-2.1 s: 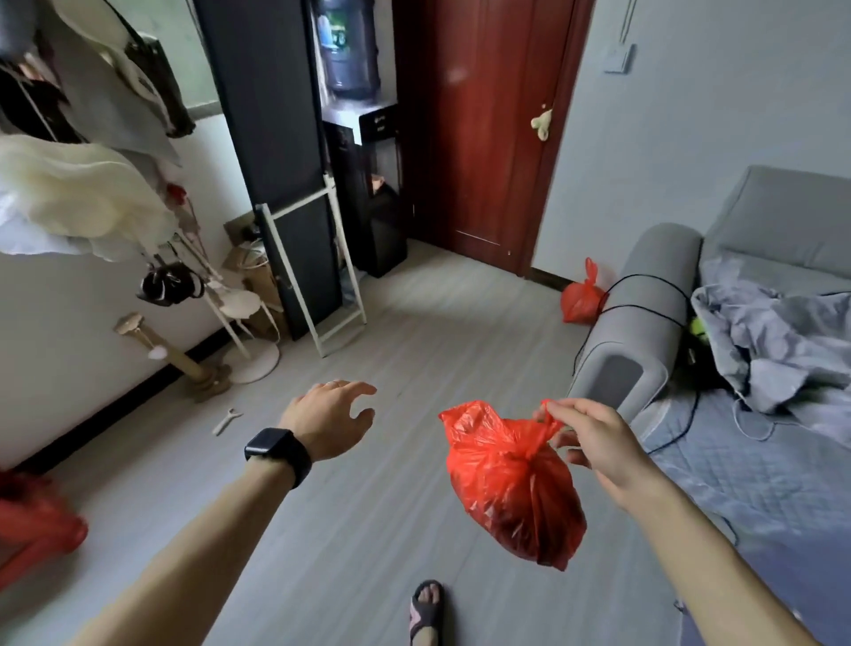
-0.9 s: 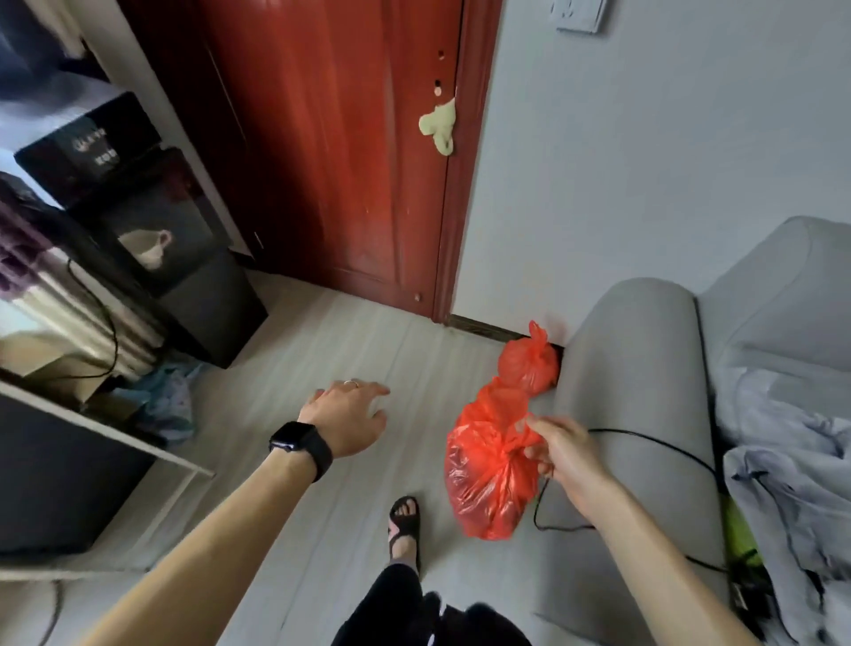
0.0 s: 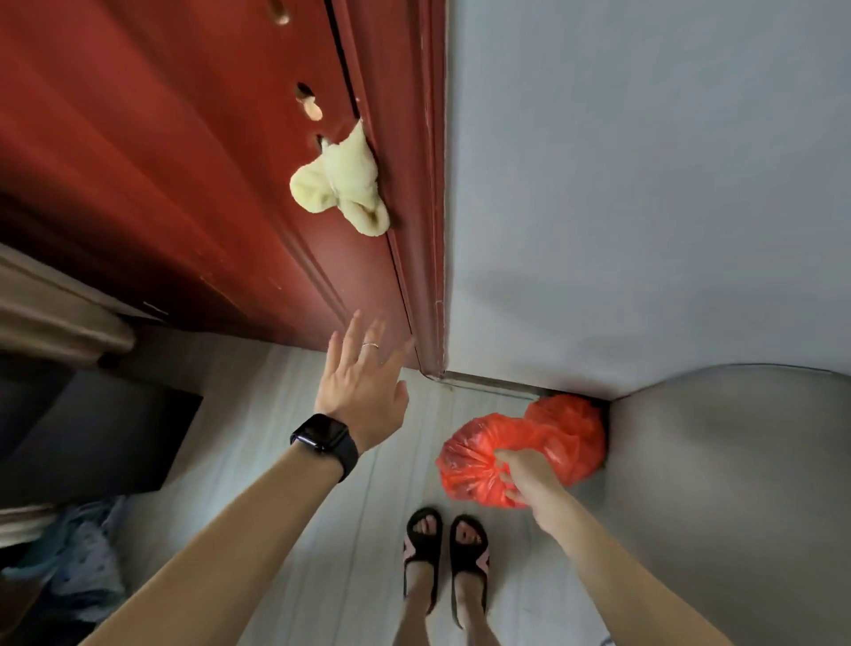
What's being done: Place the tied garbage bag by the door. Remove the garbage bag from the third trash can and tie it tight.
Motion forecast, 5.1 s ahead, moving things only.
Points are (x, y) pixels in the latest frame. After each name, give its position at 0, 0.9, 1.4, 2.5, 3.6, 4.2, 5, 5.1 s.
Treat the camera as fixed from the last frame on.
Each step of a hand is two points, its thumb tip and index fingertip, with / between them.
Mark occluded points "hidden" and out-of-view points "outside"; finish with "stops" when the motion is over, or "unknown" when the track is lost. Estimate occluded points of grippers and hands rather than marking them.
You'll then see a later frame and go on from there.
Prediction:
tied red garbage bag: (485, 461) (467, 403) (445, 402) hidden hidden hidden hidden hidden
left hand: (400, 383)/(408, 335) (403, 342)/(430, 297) (399, 385)/(400, 346) unknown
right hand: (495, 455)/(498, 467) (478, 397)/(479, 405) (452, 361)/(452, 364) unknown

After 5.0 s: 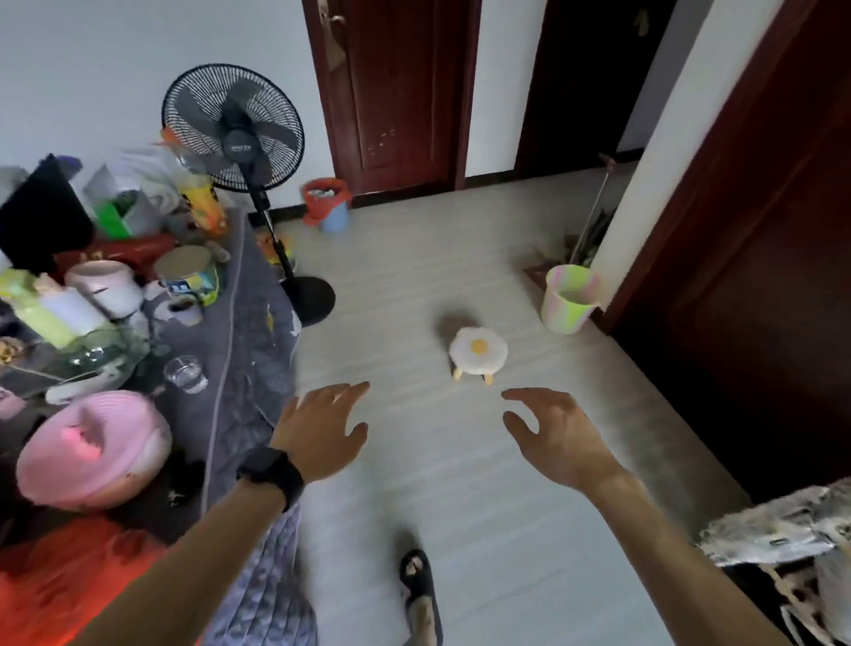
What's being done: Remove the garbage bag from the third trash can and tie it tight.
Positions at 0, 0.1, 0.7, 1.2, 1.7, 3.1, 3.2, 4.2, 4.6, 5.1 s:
left hand: (365, 420)/(366, 376) (357, 375)/(357, 340) (363, 211)/(361, 197) (360, 140)/(357, 134) (355, 106)/(352, 105) (292, 93)/(293, 97) (294, 96)/(295, 100) (320, 181)/(326, 175) (324, 186)/(328, 180) (324, 186)/(328, 178)
right hand: (509, 417)/(506, 397) (486, 359)/(486, 344) (426, 185)/(425, 185) (405, 117)/(403, 119) (390, 84)/(389, 88) (325, 91)/(328, 98) (327, 96)/(329, 102) (342, 176)/(347, 183) (343, 180)/(341, 190) (335, 178)/(337, 176)

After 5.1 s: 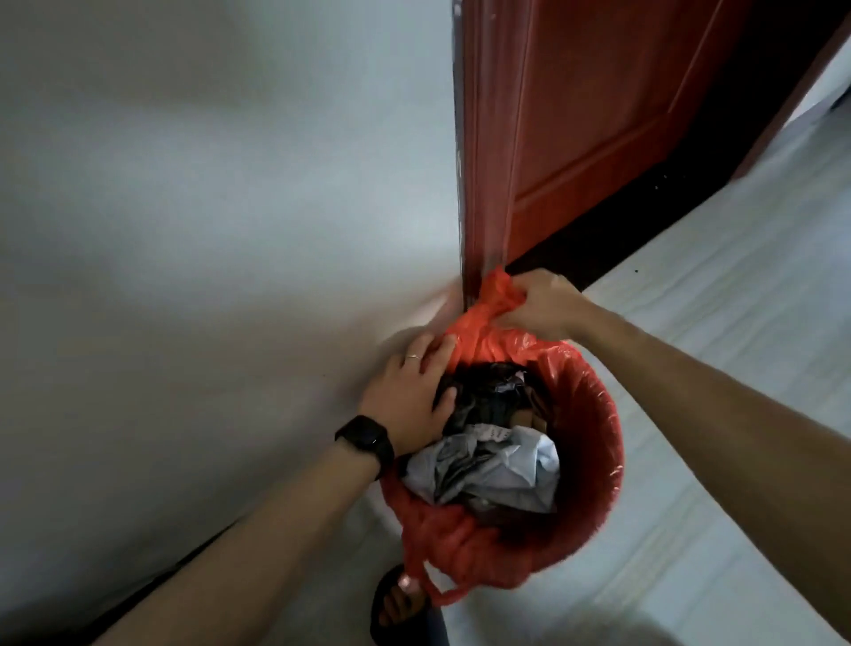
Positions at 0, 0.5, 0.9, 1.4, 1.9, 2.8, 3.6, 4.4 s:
red plastic garbage bag with handles: (500, 446) (491, 473) (484, 463) (495, 457) (484, 469) (477, 523) (470, 482) (505, 460)
left hand: (453, 386)/(449, 332) (402, 466)/(355, 419) (368, 481)/(382, 492) (411, 531)/(399, 529) (367, 543)/(366, 555) (438, 477)/(435, 461) (417, 457)/(411, 482) (379, 458)/(384, 462)
right hand: (492, 328)/(505, 321) (485, 484)/(495, 476) (440, 551)/(488, 518) (441, 549)/(488, 505) (437, 548)/(485, 530) (418, 516)/(456, 531) (473, 437)/(481, 454) (781, 250)/(748, 249)

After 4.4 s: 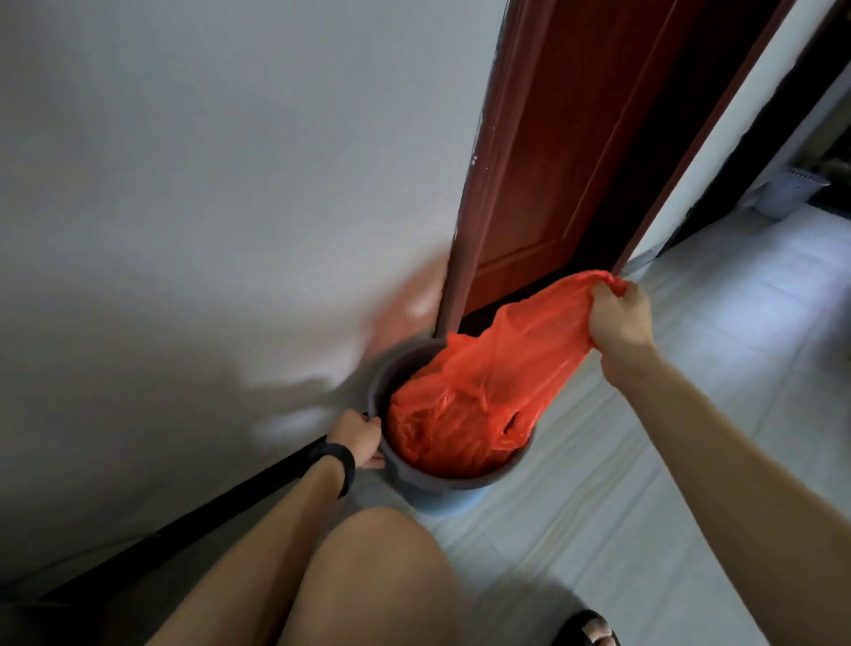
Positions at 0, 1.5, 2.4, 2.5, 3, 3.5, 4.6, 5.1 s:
red plastic garbage bag with handles: (479, 393) (716, 496) (678, 537) (667, 533) (654, 527) (661, 563) (648, 566) (653, 562)
left hand: (376, 422)/(377, 428) (686, 367)/(691, 405) (636, 461)/(613, 443) (622, 453)/(626, 457) (649, 438)/(637, 473) (662, 475)/(646, 486) (678, 490)/(668, 500) (673, 529)/(678, 530)
right hand: (601, 281)/(592, 285) outside/(846, 421) (794, 550)/(839, 575) (756, 560)/(778, 569) (726, 517)/(713, 535) (728, 544)/(711, 546) (681, 531)/(670, 537) (693, 492)/(667, 519)

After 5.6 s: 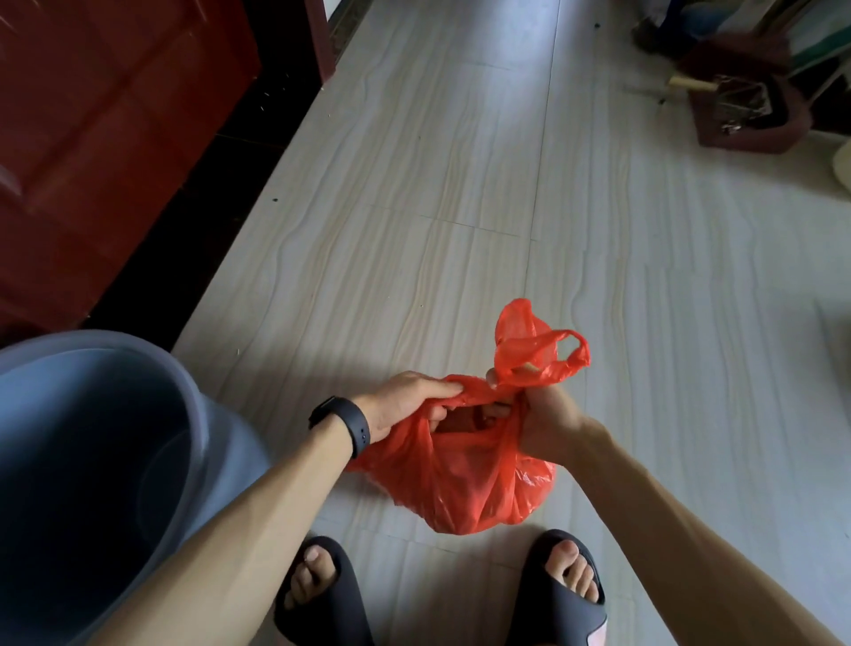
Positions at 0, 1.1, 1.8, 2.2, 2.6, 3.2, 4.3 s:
red plastic garbage bag with handles: (459, 464) (463, 470) (459, 445) (449, 442) (449, 433) (461, 430) (451, 454)
left hand: (461, 388)/(451, 406) (465, 344)/(482, 359) (379, 384)/(388, 360) (345, 369)/(356, 351) (349, 366)/(368, 369) (434, 397)/(432, 389) (473, 428)/(483, 415)
right hand: (486, 380)/(496, 388) (483, 353)/(463, 373) (584, 438)/(594, 424) (596, 427)/(599, 415) (578, 380)/(560, 379) (519, 423)/(503, 430) (502, 382)/(490, 410)

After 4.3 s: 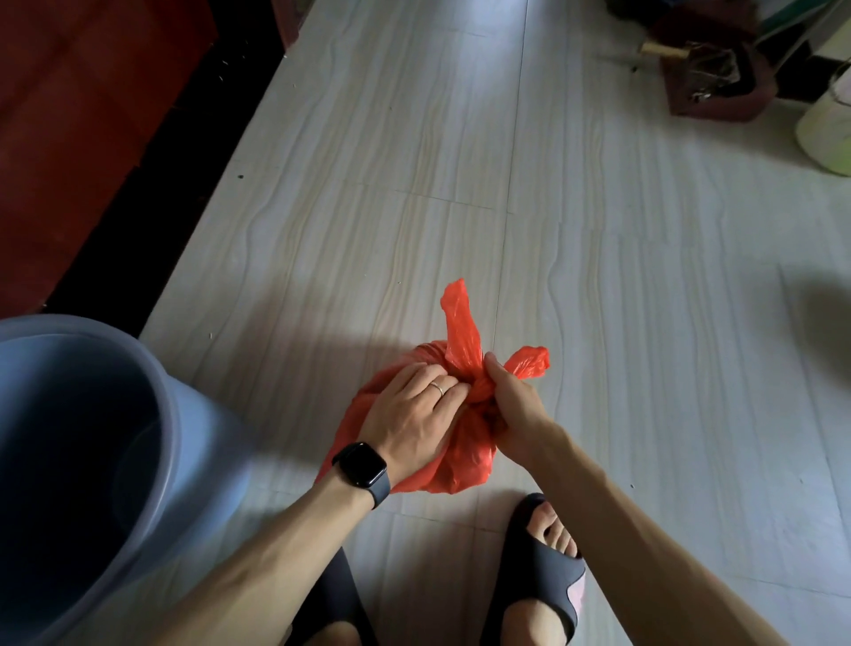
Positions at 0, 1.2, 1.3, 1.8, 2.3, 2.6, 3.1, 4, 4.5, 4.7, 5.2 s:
red plastic garbage bag with handles: (432, 426) (440, 435) (442, 433) (441, 421) (423, 403) (407, 399) (423, 398) (433, 397) (434, 405) (425, 400) (410, 356)
left hand: (453, 400)/(462, 386) (455, 368)/(465, 361) (456, 366)/(463, 363) (453, 351)/(442, 347) (444, 349)/(443, 337) (413, 352)/(407, 344) (383, 363)/(378, 358) (457, 330)/(450, 352) (435, 368)/(431, 370) (426, 361)/(417, 366) (424, 361)/(412, 320)
right hand: (481, 353)/(469, 382) (465, 363)/(485, 363) (462, 364)/(482, 361) (454, 341)/(460, 342) (471, 327)/(459, 336) (463, 339)/(456, 354) (497, 345)/(485, 355) (493, 302)/(472, 310) (510, 305)/(484, 325) (500, 305)/(481, 327) (469, 243)/(461, 251)

